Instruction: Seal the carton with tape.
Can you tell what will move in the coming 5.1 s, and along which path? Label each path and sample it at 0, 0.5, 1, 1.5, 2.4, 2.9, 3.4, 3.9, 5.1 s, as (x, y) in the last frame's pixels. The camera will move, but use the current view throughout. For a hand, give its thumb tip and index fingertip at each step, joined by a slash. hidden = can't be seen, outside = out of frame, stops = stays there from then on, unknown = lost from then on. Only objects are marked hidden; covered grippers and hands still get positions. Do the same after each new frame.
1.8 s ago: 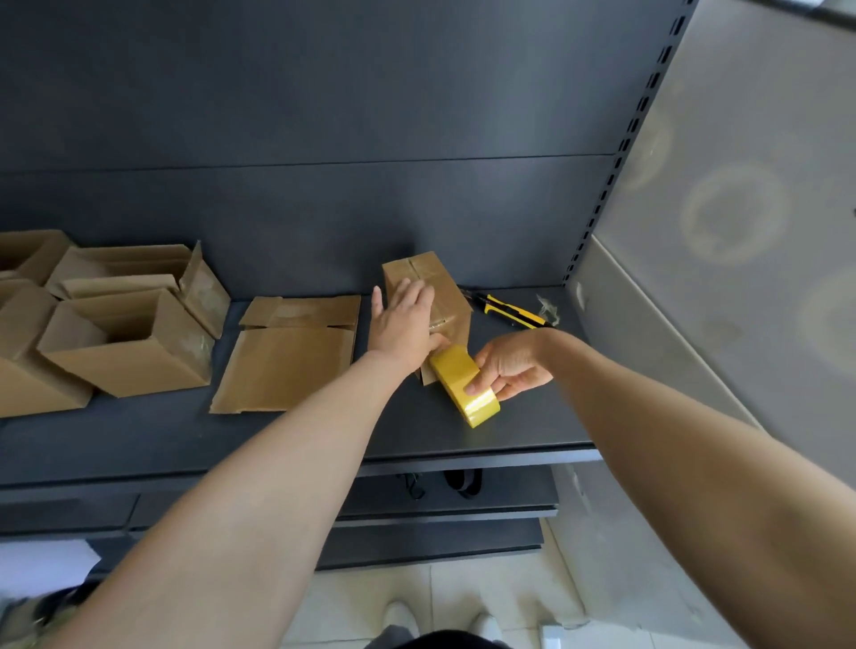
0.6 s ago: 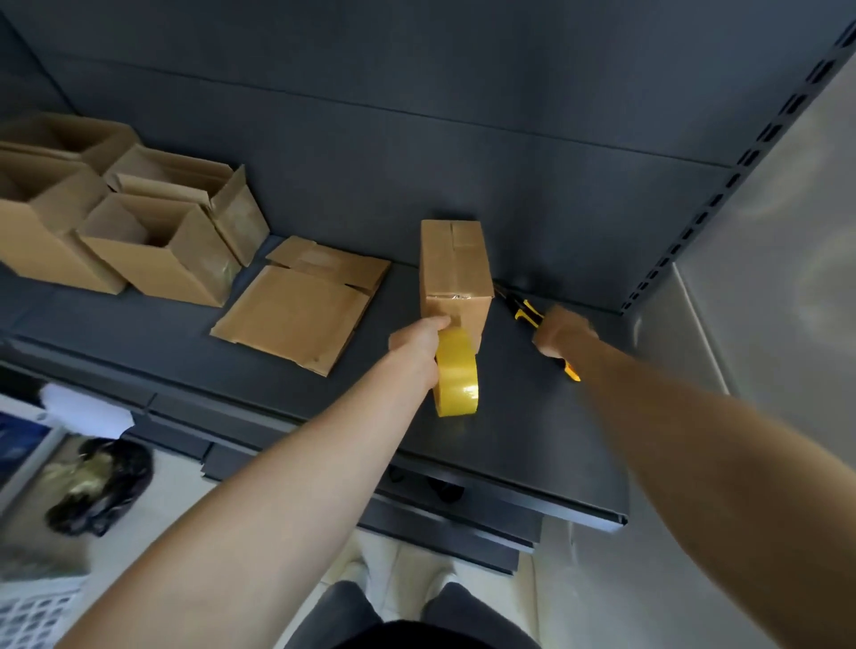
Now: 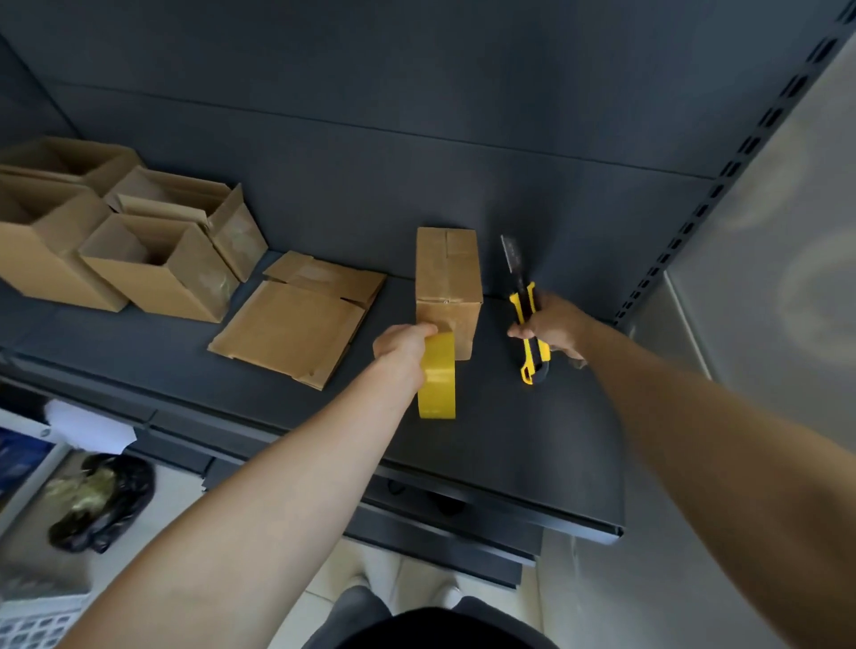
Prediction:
small brown cardboard carton: (448, 285) (448, 285) (448, 285) (448, 285) (448, 285) (448, 285) (448, 285) (433, 274) (433, 274)
yellow tape roll: (436, 375) (430, 374) (429, 371) (413, 382) (454, 403) (518, 413) (546, 439) (565, 440) (561, 434)
yellow and black utility knife: (526, 325) (513, 296) (483, 334) (499, 352) (511, 374) stops
left hand: (439, 324)/(422, 329) (438, 324)/(422, 326) (439, 326)/(423, 331) (425, 339)/(415, 344) (454, 350)/(455, 357) (515, 362)/(509, 365) (545, 401)/(519, 387) (443, 277)/(408, 288) (401, 280)/(383, 291)
right hand: (511, 336)/(511, 319) (501, 314)/(505, 310) (497, 350)/(496, 339) (519, 367)/(508, 347) (528, 322)/(518, 319) (536, 398)/(544, 410) (582, 416)/(591, 423) (597, 414)/(597, 396) (465, 210)/(475, 234)

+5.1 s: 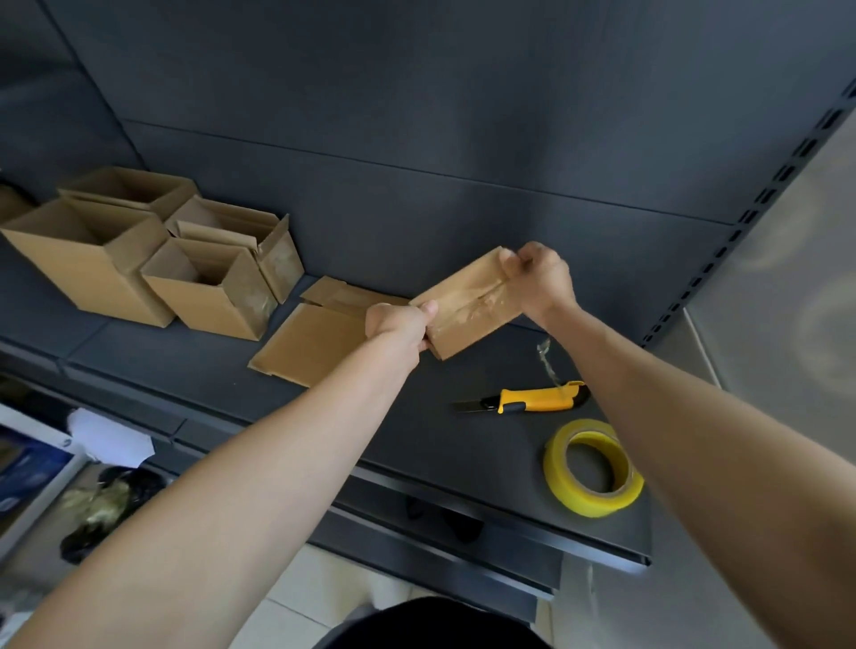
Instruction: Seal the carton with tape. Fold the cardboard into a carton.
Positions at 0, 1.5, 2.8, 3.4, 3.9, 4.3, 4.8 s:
small brown cardboard carton: (468, 302) (367, 285) (297, 263) stops
brown folding cardboard carton: (316, 337) (316, 337) (383, 349) (377, 341) (382, 322) (363, 333) (365, 332)
left hand: (439, 307)/(420, 317) (344, 322)/(344, 303) (382, 343)/(379, 335) (385, 334)/(374, 323) (409, 239)/(385, 231) (390, 261)/(366, 245) (401, 264)/(352, 246)
right hand: (502, 245)/(509, 267) (410, 316)/(427, 303) (467, 354)/(480, 359) (456, 327)/(457, 330) (439, 268)/(452, 270) (399, 289)/(418, 289) (443, 304)/(462, 325)

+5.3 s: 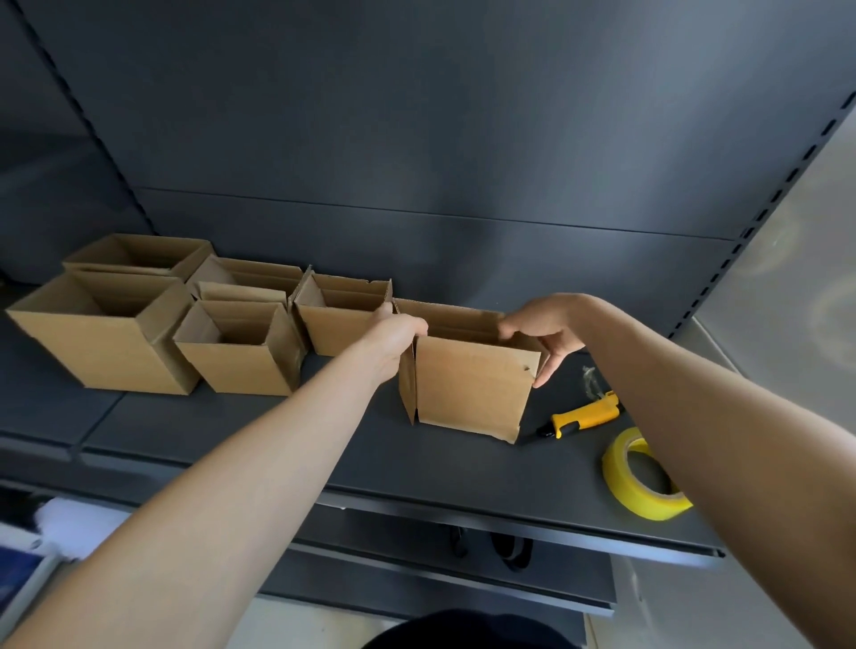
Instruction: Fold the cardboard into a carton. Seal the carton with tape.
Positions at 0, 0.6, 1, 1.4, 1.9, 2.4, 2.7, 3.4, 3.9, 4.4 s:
brown folding cardboard carton: (468, 375) (476, 372) (476, 372) (471, 372) (468, 373) (459, 374) (461, 373) (466, 386) (455, 387) (456, 388)
yellow tape roll: (647, 474) (647, 474) (647, 474) (647, 474) (647, 474) (647, 474) (647, 474) (647, 474) (647, 474) (662, 458)
left hand: (422, 335)/(394, 306) (427, 343)/(419, 307) (433, 347)/(429, 313) (432, 345)/(442, 319) (438, 344)/(435, 311) (444, 340)/(426, 311) (446, 346)/(425, 294) (474, 348)/(471, 350) (460, 357)/(463, 354) (460, 360)/(463, 357)
right hand: (501, 340)/(505, 342) (496, 313)/(515, 344) (502, 305)/(514, 344) (501, 305)/(505, 337) (514, 338)/(506, 345) (501, 351)/(496, 353) (503, 309)/(495, 344) (502, 366)/(492, 344) (634, 437)/(637, 441) (639, 467)/(651, 454)

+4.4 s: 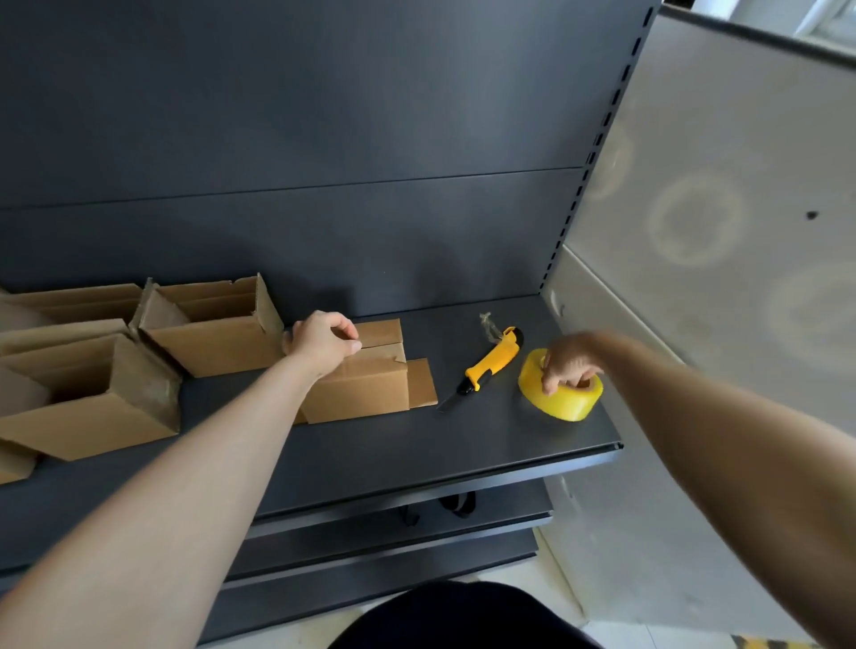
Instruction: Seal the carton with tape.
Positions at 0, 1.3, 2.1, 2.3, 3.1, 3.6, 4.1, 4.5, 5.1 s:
yellow tape roll: (560, 384) (305, 339) (292, 336) (325, 335) (272, 351) (252, 346) (283, 328) (354, 319) (444, 338)
left hand: (358, 343)/(359, 340) (341, 328)/(352, 331) (329, 323)/(333, 332) (321, 325)/(329, 329) (273, 356)/(278, 354) (288, 378)/(286, 371) (309, 334)/(327, 326) stops
right hand: (545, 396)/(552, 380) (344, 313)/(362, 310) (319, 291)/(367, 299) (365, 306)/(401, 304) (309, 339)/(327, 317) (313, 335)/(335, 321) (317, 296)/(350, 296) (362, 308)/(405, 292) (402, 340)/(452, 328)

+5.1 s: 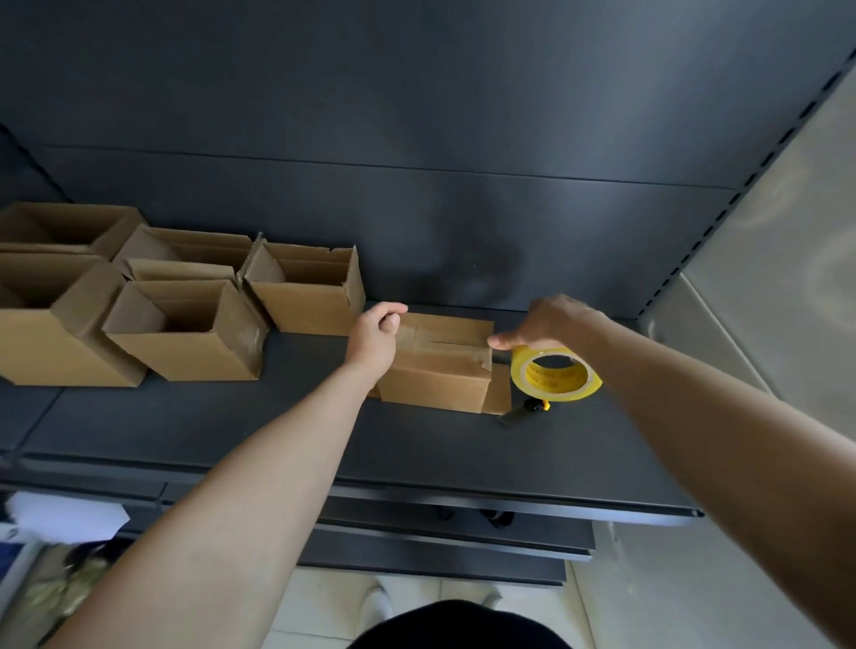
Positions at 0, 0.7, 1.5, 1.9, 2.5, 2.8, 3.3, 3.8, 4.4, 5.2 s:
brown folding cardboard carton: (437, 364) (450, 366) (465, 351) (460, 352) (460, 351) (459, 340) stops
yellow tape roll: (555, 371) (568, 407) (539, 451) (533, 472) (538, 474) (562, 492) (597, 493) (595, 493) (600, 495) (542, 479)
yellow and black utility knife: (542, 400) (542, 400) (542, 400) (542, 400) (542, 400) (542, 400) (542, 400) (569, 404) (550, 384) (530, 381)
left hand: (392, 312)/(407, 306) (428, 308)/(401, 304) (503, 369)/(465, 301) (490, 370)/(463, 304) (488, 372)/(462, 302) (452, 337)/(448, 358) (489, 389)/(473, 391) (478, 385)/(464, 393) (482, 383)/(470, 395) (469, 398)/(458, 413)
right hand: (482, 341)/(537, 340) (489, 355)/(530, 368) (486, 400)/(495, 410) (476, 394)/(502, 416) (485, 415)/(489, 420) (482, 414)/(486, 417) (567, 383)/(556, 380) (574, 395)/(556, 373) (547, 386)/(534, 378) (540, 382)/(529, 366)

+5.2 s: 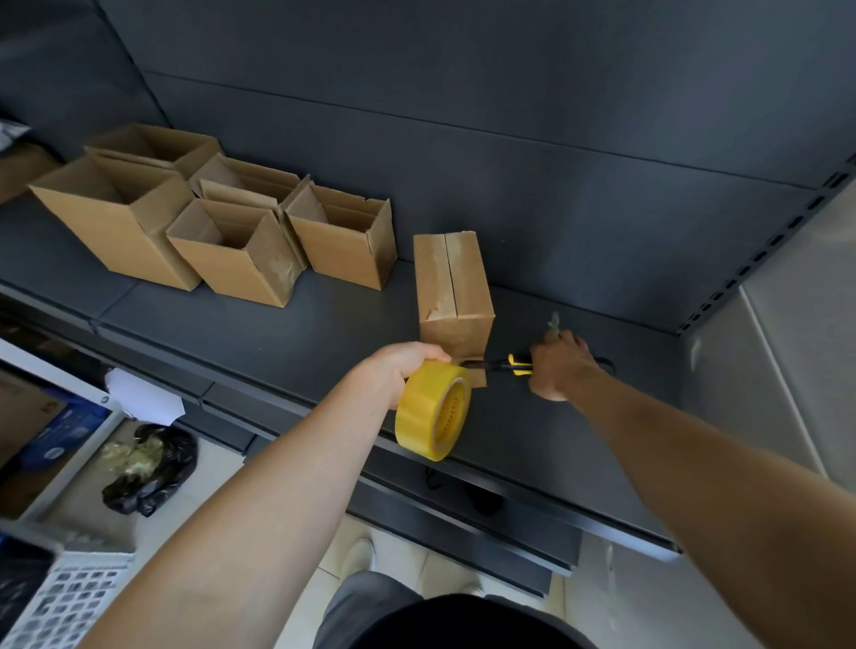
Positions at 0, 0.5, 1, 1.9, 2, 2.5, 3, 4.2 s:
brown folding cardboard carton: (452, 300) (452, 300) (452, 300) (452, 300) (452, 300) (449, 309) (435, 309) (408, 303)
yellow tape roll: (433, 409) (503, 427) (602, 436) (628, 453) (621, 444) (555, 408) stops
yellow and black utility knife: (526, 364) (583, 349) stops
left hand: (456, 363)/(443, 375) (507, 372)/(509, 371) (596, 374)/(601, 373) (568, 361)/(568, 360) (537, 314)/(547, 316) (455, 243)/(446, 218) (449, 262)/(420, 234) (378, 303)/(363, 276)
right hand: (542, 371)/(539, 354) (558, 370)/(546, 375) (603, 409)/(594, 395) (665, 423)/(662, 402) (655, 416)/(654, 396) (468, 302)/(465, 334) (471, 297)/(468, 327) (462, 239)/(457, 287)

